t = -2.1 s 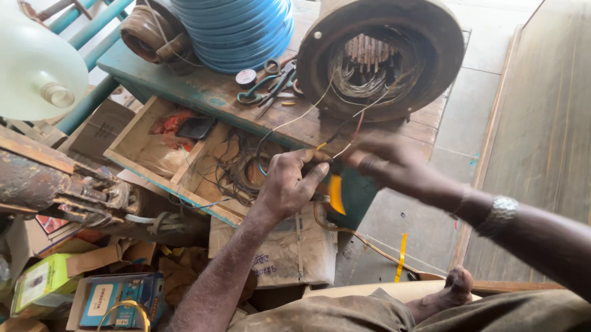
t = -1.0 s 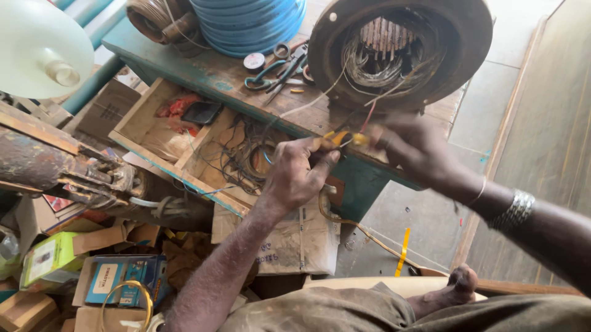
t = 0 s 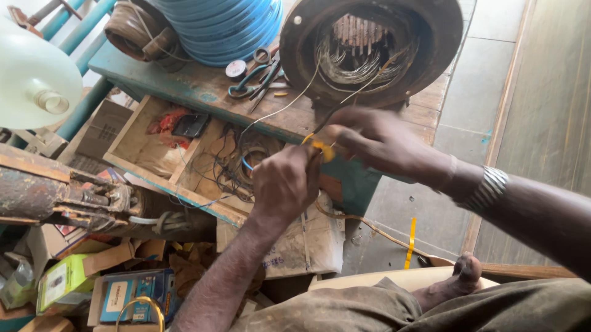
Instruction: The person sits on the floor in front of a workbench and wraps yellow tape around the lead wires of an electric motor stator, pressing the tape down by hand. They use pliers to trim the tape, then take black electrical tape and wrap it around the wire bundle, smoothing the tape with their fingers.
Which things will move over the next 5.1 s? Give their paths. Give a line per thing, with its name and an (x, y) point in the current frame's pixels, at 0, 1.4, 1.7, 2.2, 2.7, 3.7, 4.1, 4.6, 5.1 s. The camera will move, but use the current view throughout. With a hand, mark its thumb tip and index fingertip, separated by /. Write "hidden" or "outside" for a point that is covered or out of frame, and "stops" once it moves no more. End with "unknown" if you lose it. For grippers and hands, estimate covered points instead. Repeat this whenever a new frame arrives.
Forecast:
yellow-backed tape strip: (322, 149) (331, 145) (344, 187) (338, 186) hidden hidden (377, 194) (266, 89) (270, 80)
black electrical tape roll: (261, 56) (261, 56) (261, 56) (261, 56) (261, 56) (261, 56) (261, 56) (261, 56) (298, 76)
bundle of colored lead wires: (307, 141) (324, 146) (316, 147) (323, 151) (323, 153) (335, 143) (341, 158) stops
left hand: (319, 154)/(313, 154) (321, 156)/(326, 160) (316, 159)/(320, 160) (326, 161)/(330, 160) (324, 157)/(323, 155) (345, 156)/(336, 148) (375, 191)/(376, 181) (267, 90)/(260, 85) (293, 75)/(303, 68)
right hand: (339, 133)/(337, 135) (341, 156)/(337, 145) (350, 156)/(336, 145) (330, 166)/(324, 163) (346, 244)/(344, 235) (386, 154)/(396, 157) (366, 161)/(363, 151) (386, 149)/(391, 151) (407, 159)/(411, 159)

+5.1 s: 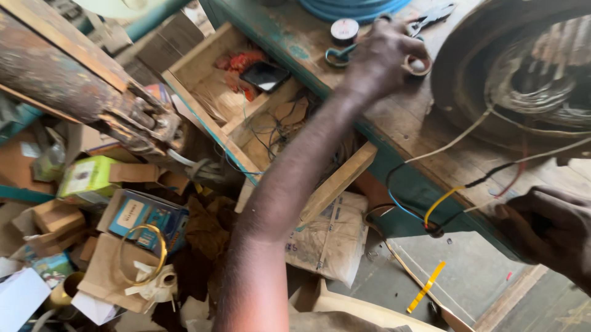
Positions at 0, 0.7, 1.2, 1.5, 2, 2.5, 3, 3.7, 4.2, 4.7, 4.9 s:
yellow-backed tape strip: (391, 59) (419, 44) hidden hidden hidden hidden hidden hidden hidden hidden hidden
black electrical tape roll: (416, 64) (401, 38) (483, 273) (431, 227) (437, 210) (449, 210) (447, 214) hidden hidden (454, 139) (408, 129)
bundle of colored lead wires: (440, 202) (440, 202) (440, 202) (440, 202) (440, 202) (440, 202) (440, 202) (437, 188) (381, 156) (402, 174) (377, 163)
left hand: (409, 60)/(424, 57) outside/(395, 0) (495, 305)/(476, 276) (446, 259)/(442, 231) (425, 227)/(429, 200) (432, 211)/(427, 197) (434, 193)/(426, 189) (385, 138)/(386, 132) (388, 110)/(402, 110) (383, 159)/(394, 154) (365, 131)/(366, 121)
right hand: (502, 215)/(506, 217) (480, 196)/(488, 198) (486, 182)/(497, 183) (496, 189)/(509, 191) (458, 249)/(467, 223) (449, 241)/(457, 218) (446, 233)/(462, 214) (462, 143)/(450, 129) (405, 132)/(389, 114) (482, 101)/(453, 89) (443, 124)/(411, 101)

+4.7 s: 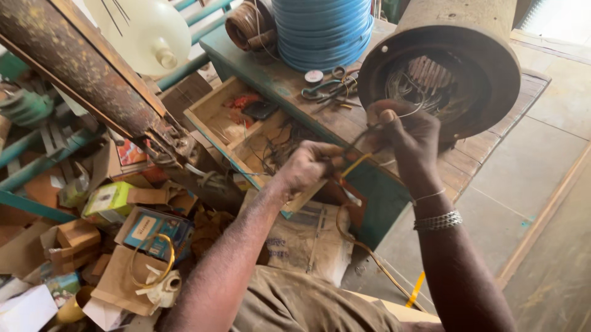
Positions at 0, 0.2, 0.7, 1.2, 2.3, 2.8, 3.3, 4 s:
black electrical tape roll: (377, 136) (352, 135) (341, 148) (351, 140) (349, 140) (344, 143) (347, 142) (335, 138)
bundle of colored lead wires: (354, 166) (338, 162) (334, 161) (340, 162) (337, 161) (337, 162) (339, 161) (330, 154)
left hand: (342, 159)/(351, 156) (329, 142)/(330, 135) (336, 140)/(333, 134) (339, 138)/(337, 135) (340, 137)/(341, 132) (341, 128)/(335, 136) (338, 135)/(336, 133) (325, 127)/(314, 126)
right hand: (385, 112)/(374, 109) (370, 128)/(354, 119) (345, 144)/(342, 135) (353, 141)/(359, 125) (351, 151)/(354, 141) (346, 155)/(350, 144) (349, 152)/(353, 142) (336, 154)/(351, 131)

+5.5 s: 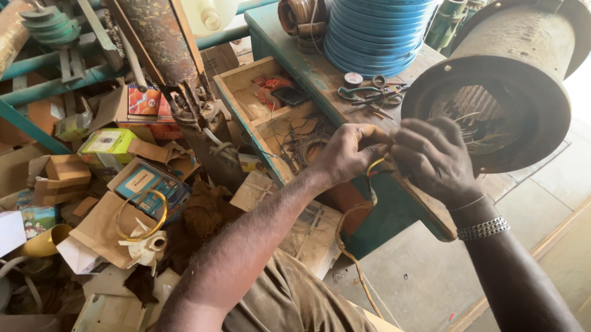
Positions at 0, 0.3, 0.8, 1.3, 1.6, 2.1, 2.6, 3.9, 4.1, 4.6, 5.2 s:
black electrical tape roll: hidden (399, 133) (402, 136) (410, 142) (415, 145) (403, 143) hidden (414, 154) (414, 135) (392, 153) (418, 143)
bundle of colored lead wires: (374, 165) (372, 164) (388, 158) (378, 167) (379, 167) (396, 165) (381, 168) (380, 166) (398, 162) (389, 164) (388, 168)
left hand: (387, 147)/(389, 143) (380, 152)/(382, 150) (386, 143)/(393, 139) (386, 147)/(391, 151) (389, 152)/(392, 152) (392, 152)/(404, 146) (389, 148)/(393, 147) (391, 150)/(395, 144) (383, 163)/(398, 154) (388, 140)/(391, 139) (392, 159)/(393, 153)
right hand: (390, 157)/(393, 145) (391, 148)/(410, 115) (412, 133)/(399, 127) (392, 174)/(397, 155) (392, 157)/(424, 138) (414, 135)/(407, 127) (390, 167)/(403, 154) (390, 163)/(421, 139) (405, 143)/(421, 116) (400, 168)/(409, 141) (403, 166)/(435, 124)

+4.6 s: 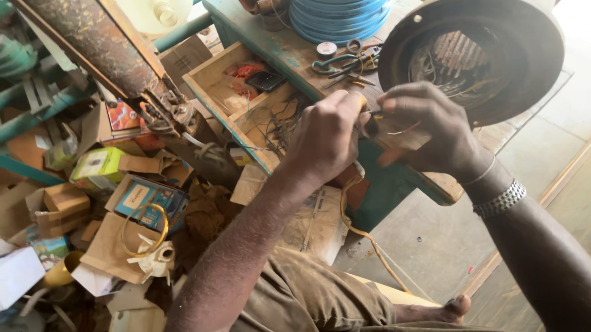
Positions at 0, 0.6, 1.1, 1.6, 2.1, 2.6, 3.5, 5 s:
black electrical tape roll: (369, 124) (393, 109) (376, 126) (394, 121) (363, 117) (387, 129) hidden hidden
bundle of colored lead wires: (369, 136) (369, 141) (380, 132) (363, 133) (372, 133) (357, 143) (361, 156) (367, 139)
left hand: (364, 111)/(367, 109) (372, 131)/(372, 124) (371, 119)/(375, 111) (362, 123)/(362, 122) (363, 124)/(367, 117) (361, 124)/(360, 123) (360, 127)/(362, 125) (361, 130)/(364, 122)
right hand: (380, 140)/(384, 108) (381, 138)/(409, 85) (377, 117)/(383, 95) (376, 135)/(411, 107) (385, 109)/(378, 97) (369, 140)/(384, 122) (372, 143)/(372, 131) (369, 116)/(371, 102)

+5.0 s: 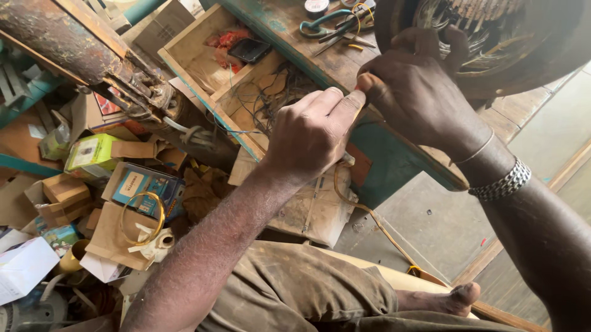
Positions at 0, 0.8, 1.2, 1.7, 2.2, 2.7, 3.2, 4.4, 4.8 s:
black electrical tape roll: hidden (374, 82) (361, 106) (389, 114) (369, 84) (376, 118) (365, 96) (372, 120) (359, 94)
bundle of colored lead wires: (358, 118) (352, 124) (346, 126) (359, 144) (363, 124) (361, 140) stops
left hand: (351, 107)/(355, 97) (345, 111)/(350, 111) (345, 99)/(345, 93) (359, 113)/(361, 113) (353, 101)/(361, 90) (364, 119)/(366, 103) (375, 73)/(344, 59) (385, 136)/(372, 87) (360, 71)/(340, 71)
right hand: (362, 89)/(365, 70) (365, 98)/(382, 55) (376, 101)/(368, 77) (366, 122)/(396, 87) (381, 86)/(377, 75) (375, 96)/(371, 98) (373, 98)/(378, 101) (386, 94)/(387, 95) (371, 101)/(378, 94)

